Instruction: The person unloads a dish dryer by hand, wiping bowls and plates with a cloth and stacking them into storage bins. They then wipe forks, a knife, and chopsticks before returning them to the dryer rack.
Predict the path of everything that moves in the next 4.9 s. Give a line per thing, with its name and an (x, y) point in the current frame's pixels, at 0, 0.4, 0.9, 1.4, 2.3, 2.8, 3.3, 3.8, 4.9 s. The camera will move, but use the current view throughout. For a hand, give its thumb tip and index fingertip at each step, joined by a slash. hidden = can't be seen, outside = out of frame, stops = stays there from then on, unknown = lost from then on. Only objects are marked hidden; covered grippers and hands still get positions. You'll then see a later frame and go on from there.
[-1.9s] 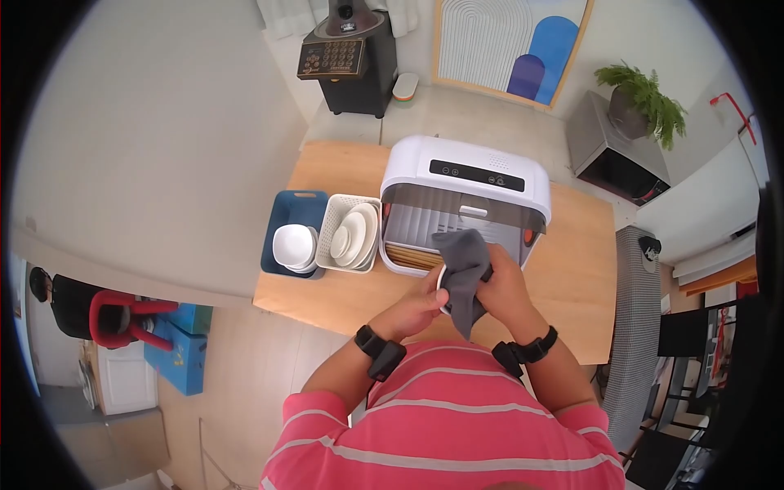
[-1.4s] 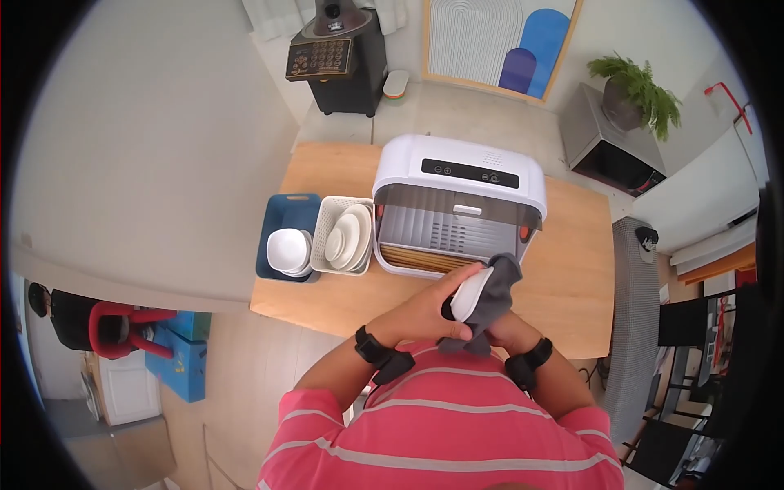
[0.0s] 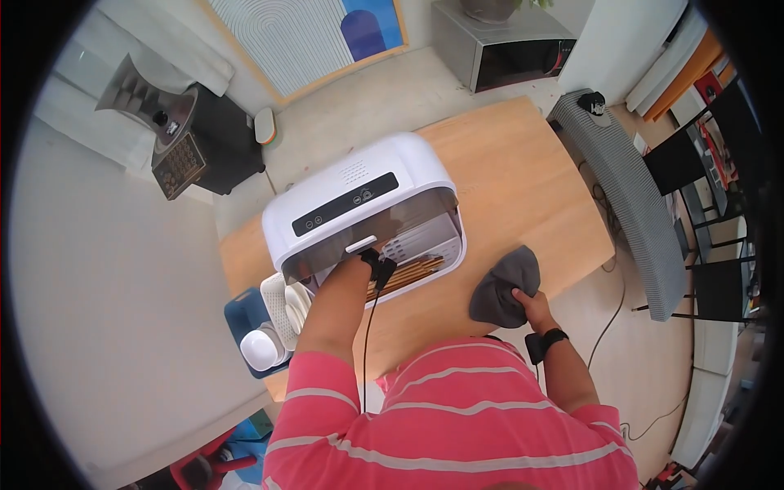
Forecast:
gray cloth: (505, 289) (503, 289) (502, 288) (486, 299) (375, 307) (423, 338) (464, 309) (494, 302) (493, 302)
small white bowl: (258, 349) (258, 349) (260, 346) (279, 346) (396, 334) (397, 310) (407, 285) hidden hidden
left hand: (400, 228)/(390, 214) (362, 300)/(362, 294) (254, 356)/(243, 357) (267, 363)/(263, 355) (368, 344)/(385, 310) (408, 343)/(384, 297) (419, 311)/(390, 267) (394, 219)/(386, 211) (273, 344)/(262, 342)
right hand: (515, 290)/(513, 290) (514, 290)/(514, 284) (512, 288)/(512, 283) (501, 306)/(496, 293) (386, 319)/(392, 303) (394, 332)/(386, 319) (465, 316)/(471, 306) (500, 289)/(503, 296) (501, 285)/(504, 294)

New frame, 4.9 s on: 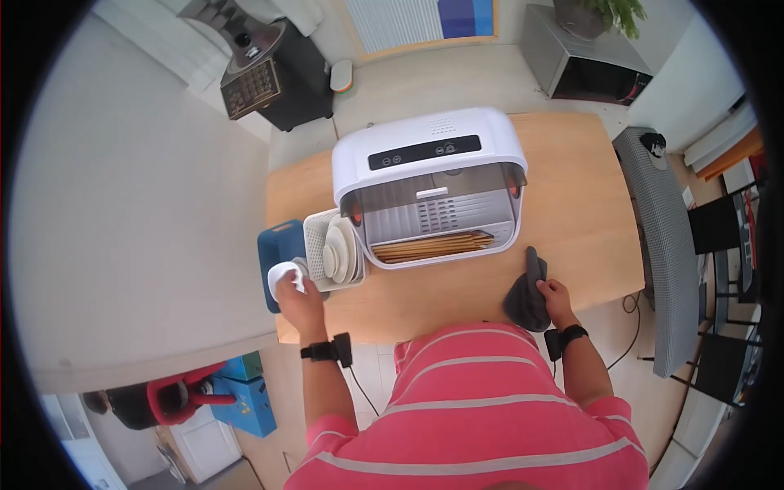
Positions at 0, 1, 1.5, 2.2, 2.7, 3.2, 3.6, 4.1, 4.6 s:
gray cloth: (527, 296) (458, 271) (399, 287) (485, 291) (529, 299) (531, 296) (530, 296) (528, 300) (522, 296)
small white bowl: (285, 281) (392, 286) (430, 309) (456, 273) hidden hidden hidden hidden hidden
left hand: (304, 278)/(293, 274) (375, 296)/(380, 277) (401, 316)/(422, 283) (462, 308)/(452, 251) (455, 197)/(455, 176) (463, 196)/(456, 187) (473, 182)/(470, 180) (416, 251)/(422, 238) (279, 287)/(268, 287)
right hand: (538, 282)/(538, 292) (471, 298)/(472, 273) (416, 294)/(418, 287) (488, 267)/(486, 276) (538, 290)/(539, 297) (537, 290)/(539, 296) (536, 289)/(538, 295) (535, 288)/(538, 294) (522, 286)/(529, 291)

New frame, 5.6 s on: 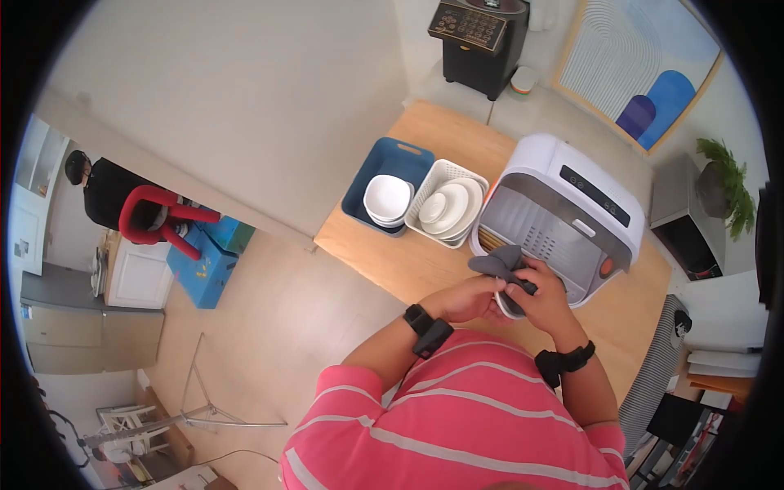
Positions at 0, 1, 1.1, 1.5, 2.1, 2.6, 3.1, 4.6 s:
gray cloth: (503, 269) (560, 301) (553, 315) (548, 355) (553, 353) (547, 354) (549, 354) (563, 299)
small white bowl: (510, 301) (541, 295) (543, 298) hidden hidden hidden hidden hidden
small white bowl: (387, 197) (387, 197) (387, 197) (387, 197) (387, 197) (387, 197) (385, 196) (549, 289)
left hand: (496, 280)/(515, 281) (542, 323)/(553, 277) (540, 327)/(560, 281) (574, 252)/(581, 221) (571, 251)/(570, 233) (488, 233)/(490, 229) (375, 192)/(363, 186) (549, 320)/(559, 268)
right hand: (508, 288)/(512, 272) (555, 294)/(552, 293) (555, 319)/(555, 319) (551, 360)/(549, 363) (556, 359)/(553, 362) (553, 357)/(551, 361) (554, 355)/(551, 363) (557, 302)/(560, 299)

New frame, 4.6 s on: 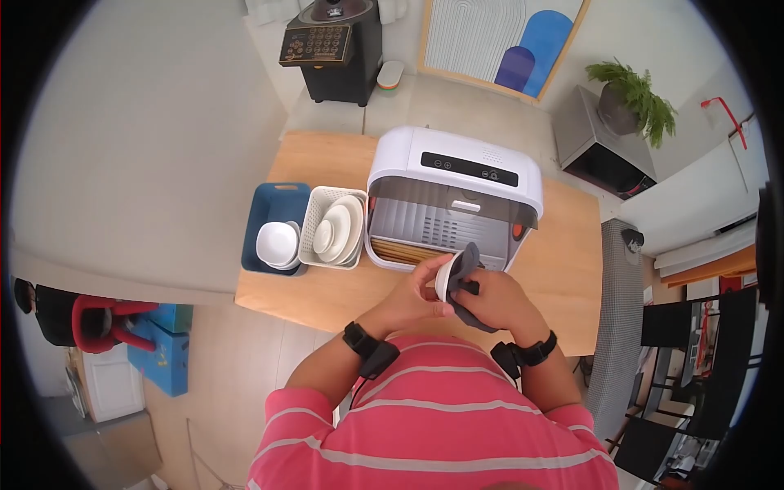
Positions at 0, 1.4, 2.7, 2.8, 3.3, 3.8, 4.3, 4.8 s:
gray cloth: (466, 284) (488, 328) (486, 327) (487, 324) (485, 324) (481, 326) (469, 280) (488, 305)
small white bowl: (277, 243) (277, 243) (277, 243) (277, 242) (275, 244) (374, 280) (468, 306) (474, 290)
left hand: (452, 313)/(452, 255) (488, 208)/(495, 193) (264, 248)/(252, 241) (263, 249)/(253, 243) (254, 247)/(250, 241) (361, 278)/(357, 267) (460, 282)/(478, 293) (472, 310)/(474, 261)
right hand: (459, 290)/(464, 285) (492, 328)/(491, 332) (486, 322)/(488, 327) (488, 321)/(490, 327) (489, 322)/(491, 326) (484, 325)/(487, 315) (471, 298)/(470, 290) (475, 319)/(473, 312)

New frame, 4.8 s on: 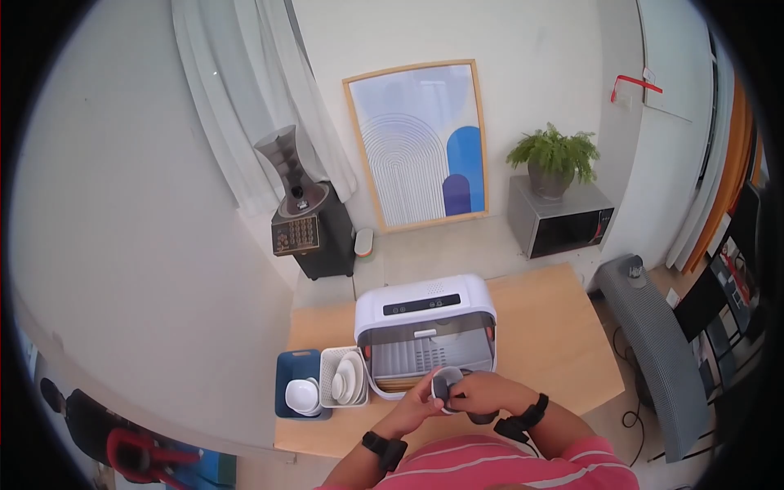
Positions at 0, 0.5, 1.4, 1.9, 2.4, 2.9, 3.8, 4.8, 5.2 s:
gray cloth: (461, 396) (478, 403) (510, 426) (510, 425) (512, 424) (508, 419) (417, 391) (427, 384) (462, 395)
small white bowl: (301, 394) (301, 394) (301, 394) (301, 394) (302, 394) (290, 389) (445, 415) (444, 412) (447, 394)
left hand: (442, 401)/(442, 368) (452, 425)/(455, 386) (447, 338)/(455, 318) (439, 356)/(441, 348) (292, 395)/(282, 387) (279, 392)/(273, 393) (414, 405)/(440, 394) (425, 408)/(450, 392) (455, 417)/(443, 375)
right hand: (452, 408)/(452, 405) (478, 401)/(485, 401) (520, 413)/(516, 423) (521, 412)/(516, 418) (524, 413)/(515, 416) (517, 411)/(515, 412) (428, 406)/(423, 379) (439, 400)/(439, 375) (448, 395)/(466, 394)

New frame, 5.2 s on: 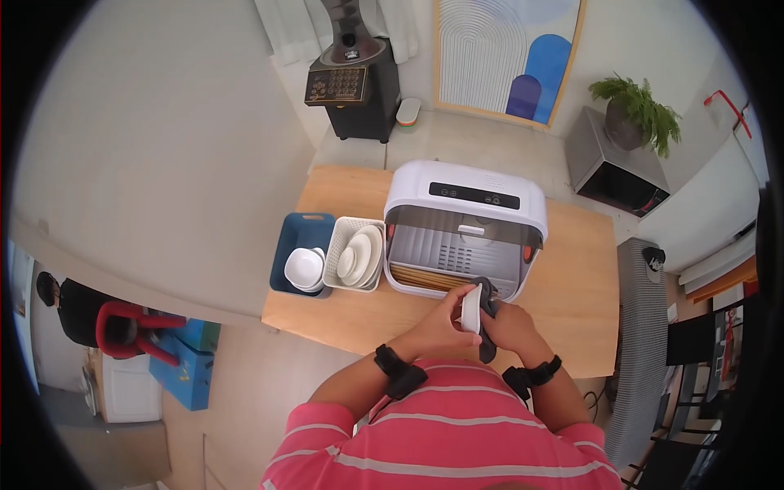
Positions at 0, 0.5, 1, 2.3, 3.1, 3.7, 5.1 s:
gray cloth: (486, 316) (512, 340) (520, 337) (521, 336) (505, 344) (427, 309) (459, 319)
small white bowl: (472, 310) (475, 258) hidden hidden hidden hidden hidden
small white bowl: (304, 267) (304, 267) (304, 267) (304, 267) (304, 268) (430, 312) (395, 295)
left hand: (478, 343)/(476, 287) (472, 277)/(464, 234) (480, 243)/(475, 231) (379, 269)/(380, 259) (284, 265)/(278, 262) (418, 302)/(431, 295) (378, 303)/(396, 273)
right hand: (474, 312)/(489, 315) (512, 345)/(520, 350) (523, 342)/(526, 350) (523, 340)/(525, 347) (511, 353)/(519, 347) (441, 324)/(436, 299) (459, 324)/(473, 324)

